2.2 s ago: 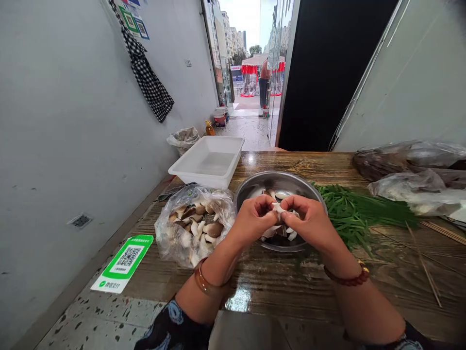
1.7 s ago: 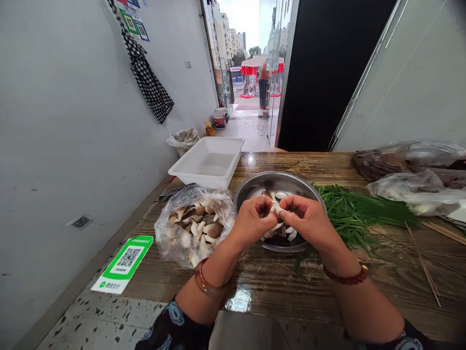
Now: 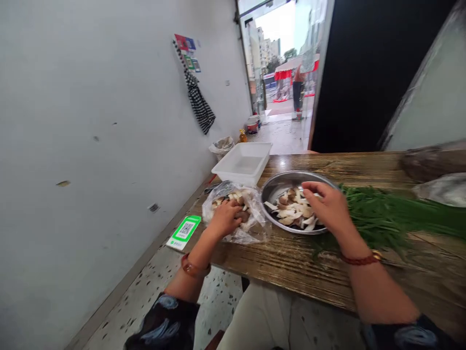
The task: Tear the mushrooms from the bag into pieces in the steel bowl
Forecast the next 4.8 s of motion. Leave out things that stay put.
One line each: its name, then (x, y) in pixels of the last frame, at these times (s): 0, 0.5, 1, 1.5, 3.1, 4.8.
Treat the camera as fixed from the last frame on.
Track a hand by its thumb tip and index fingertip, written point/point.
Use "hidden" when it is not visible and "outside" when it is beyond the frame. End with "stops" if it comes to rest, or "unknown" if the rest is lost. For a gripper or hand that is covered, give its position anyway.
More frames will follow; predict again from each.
oyster mushroom: hidden (236, 210) (231, 196) (286, 188) (286, 186) (277, 185)
left hand: (238, 220)/(243, 215) (240, 215)/(239, 215) (232, 197)/(227, 198) (295, 192)/(288, 186) (284, 188)/(285, 188) (280, 187)/(281, 187)
right hand: (302, 190)/(299, 187) (302, 187)/(296, 182) (299, 190)/(295, 185) (296, 193)/(292, 187) (292, 200)/(292, 193) unknown

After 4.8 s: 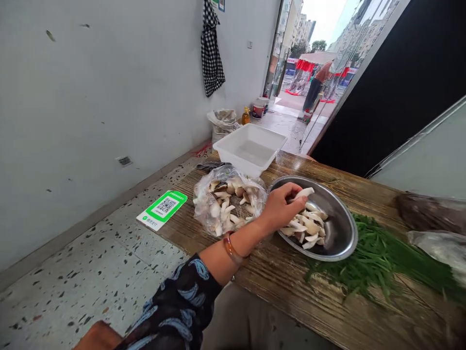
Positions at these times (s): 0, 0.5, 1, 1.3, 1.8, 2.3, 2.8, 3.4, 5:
green-handled scissors: hidden hidden hidden (266, 282) (264, 273) (259, 257) (262, 272) (272, 283) (252, 265)
oyster mushroom: (301, 195) (295, 191) (221, 240) (215, 243) (226, 240) (213, 225) hidden hidden hidden
left hand: (306, 199)/(304, 199) (305, 193)/(306, 191) (224, 242)/(231, 243) (218, 244)/(222, 247) (231, 239)/(232, 243) (217, 222)/(218, 225) (218, 225)/(219, 221) (202, 236)/(207, 237) (218, 235)/(223, 230)

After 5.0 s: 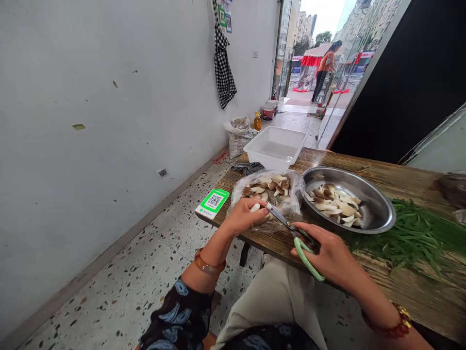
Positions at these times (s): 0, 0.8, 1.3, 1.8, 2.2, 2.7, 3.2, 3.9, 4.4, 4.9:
green-handled scissors: (297, 238) (298, 237) (321, 246) (327, 246) stops
oyster mushroom: hidden hidden (264, 215) (316, 222) (354, 189) (347, 176) (348, 184) (374, 185) hidden hidden
oyster mushroom: (256, 207) (259, 207) (249, 207) (298, 212) (333, 191) (334, 178) (336, 184) (329, 181) (332, 181) (345, 173)
left hand: (270, 211)/(271, 209) (271, 209)/(270, 214) (262, 206)/(265, 205) (317, 214)/(317, 214) (357, 194)/(351, 193) (346, 181)/(344, 184) (344, 189)/(344, 193) (340, 188)/(338, 190) (345, 171)/(344, 172) (357, 176)/(354, 177)
right hand: (295, 249)/(292, 226) (296, 242)/(292, 229) (328, 253)/(319, 239) (331, 232)/(326, 217) (356, 196)/(353, 194) (352, 184)/(349, 183) (352, 191)/(348, 192) (370, 186)/(367, 188) (345, 190)/(342, 184) (355, 184)/(350, 182)

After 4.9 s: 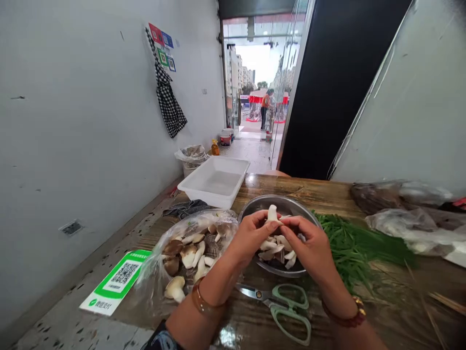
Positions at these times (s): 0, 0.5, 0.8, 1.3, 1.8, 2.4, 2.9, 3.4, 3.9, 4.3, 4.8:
green-handled scissors: (278, 306) (280, 311) (276, 307) (295, 313) (241, 323) (232, 319) (242, 298) (222, 300) (265, 324) (287, 325) hidden
oyster mushroom: (272, 217) (240, 266) (198, 317) (183, 302) (180, 301) (181, 299) (189, 286) (208, 302) (196, 321) (216, 328) (239, 322)
left hand: (280, 223)/(282, 220) (247, 270)/(251, 247) (205, 322)/(216, 294) (184, 309)/(196, 300) (181, 301)/(195, 297) (183, 295)/(194, 299) (188, 285)/(201, 277) (212, 324)/(214, 291) (194, 333)/(197, 302) (213, 342)/(213, 310) (241, 337)/(238, 313)
right hand: (282, 229)/(280, 226) (291, 314)/(275, 299) (291, 319)/(276, 297) (303, 344)/(296, 299) outside/(232, 310) (225, 341)/(222, 299) (229, 318)/(236, 281) (216, 318)/(224, 274) (277, 336)/(260, 303) (293, 324)/(280, 306) (242, 344)/(235, 322)

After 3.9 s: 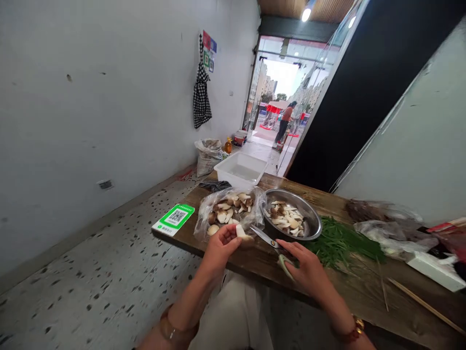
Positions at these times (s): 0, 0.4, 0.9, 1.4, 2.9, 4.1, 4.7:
green-handled scissors: (278, 251) (287, 263) hidden hidden (291, 266) stops
oyster mushroom: (242, 234) (256, 237) (266, 242) (263, 241) hidden hidden hidden
left hand: (243, 237)/(241, 228) (256, 241)/(253, 231) (265, 250)/(264, 239) (267, 248)/(263, 237) (220, 221)/(225, 217) (242, 231)/(247, 228) (245, 240)/(241, 227)
right hand: (284, 259)/(276, 241) (292, 263)/(284, 254) (268, 251)/(264, 241) (269, 250)/(263, 241) (287, 222)/(290, 210) (248, 240)/(248, 229) (256, 244)/(251, 237)

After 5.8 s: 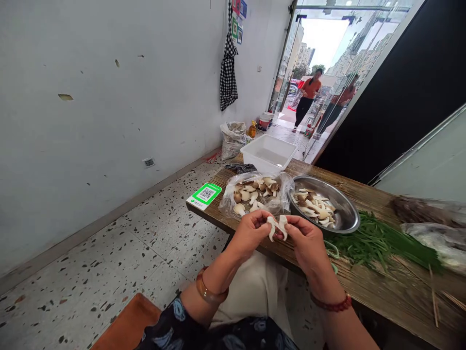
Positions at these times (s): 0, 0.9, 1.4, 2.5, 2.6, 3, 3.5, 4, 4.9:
green-handled scissors: (331, 255) (331, 255) (331, 255) (309, 245) (310, 246) (312, 247) (316, 243) (294, 230) (282, 251)
oyster mushroom: (277, 227) (286, 221) hidden hidden hidden hidden hidden hidden hidden
oyster mushroom: hidden hidden hidden (250, 210) (253, 212) stops
left hand: (276, 228)/(277, 225) (281, 233)/(284, 217) (250, 203)/(250, 199) (249, 203)/(247, 206) (251, 203)/(250, 208) (258, 209)/(257, 211) (263, 215)/(263, 217) (260, 217)/(260, 219) (261, 216)/(259, 221)
right hand: (283, 223)/(279, 220) (293, 230)/(288, 215) (308, 221)/(307, 207) (320, 256)/(313, 245) (324, 257)/(316, 246) (327, 259)/(319, 245) (320, 248)/(312, 233) (290, 241)/(286, 219) (277, 255)/(272, 233)

